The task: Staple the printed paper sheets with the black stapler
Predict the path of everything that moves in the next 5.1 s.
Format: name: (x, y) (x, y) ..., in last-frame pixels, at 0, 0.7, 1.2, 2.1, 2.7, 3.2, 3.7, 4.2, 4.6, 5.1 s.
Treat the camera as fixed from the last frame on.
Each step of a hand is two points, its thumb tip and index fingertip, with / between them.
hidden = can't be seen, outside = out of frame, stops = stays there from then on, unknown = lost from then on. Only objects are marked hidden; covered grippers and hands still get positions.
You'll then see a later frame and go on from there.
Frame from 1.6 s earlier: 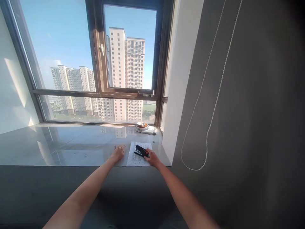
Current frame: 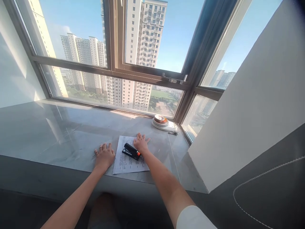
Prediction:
black stapler: (132, 151) (132, 151) (132, 151) (153, 155) (152, 156) (160, 151) (174, 153) (171, 155) (171, 157) (168, 158)
printed paper sheets: (131, 155) (131, 155) (131, 155) (131, 155) (131, 155) (150, 157) (150, 156) (148, 158) (148, 158) (153, 162)
left hand: (111, 150)/(110, 145) (112, 150)/(111, 145) (115, 149)/(112, 145) (121, 152)/(124, 148) (147, 161)/(149, 156) (146, 161)/(148, 154) (144, 158)/(143, 151) (139, 155)/(140, 148) (140, 153)/(139, 148) (143, 158)/(144, 154)
right hand: (135, 139)/(137, 134) (137, 141)/(137, 135) (147, 144)/(148, 139) (157, 165)/(158, 159) (160, 164)/(159, 158) (169, 159)/(167, 152) (183, 161)/(182, 155) (181, 162)/(176, 156) (179, 163)/(175, 157) (171, 166)/(168, 155)

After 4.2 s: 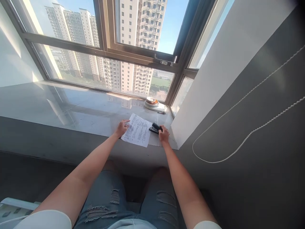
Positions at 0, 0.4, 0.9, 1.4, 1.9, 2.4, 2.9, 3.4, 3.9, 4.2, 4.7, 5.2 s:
black stapler: (156, 128) (156, 129) (152, 129) (152, 129) (152, 130) (152, 131) (152, 130) (159, 126) (141, 128) (142, 129) (142, 129) (142, 125)
left hand: (129, 125)/(130, 121) (129, 124)/(129, 120) (132, 127)/(133, 126) (132, 127)/(134, 126) (132, 127)/(134, 126) (132, 128)/(134, 126) (130, 126)/(132, 125) (133, 128)/(134, 125) (131, 127)/(134, 126) (131, 127)/(134, 125) (132, 123)/(134, 122) (129, 118)/(130, 117)
right hand: (161, 131)/(159, 127) (159, 131)/(157, 127) (152, 131)/(150, 124) (153, 130)/(150, 125) (153, 130)/(150, 125) (152, 131)/(148, 126) (154, 130)/(151, 123) (159, 127)/(162, 124) (142, 127)/(142, 125) (151, 126)/(147, 126) (150, 126)/(146, 126) (142, 128)/(142, 123)

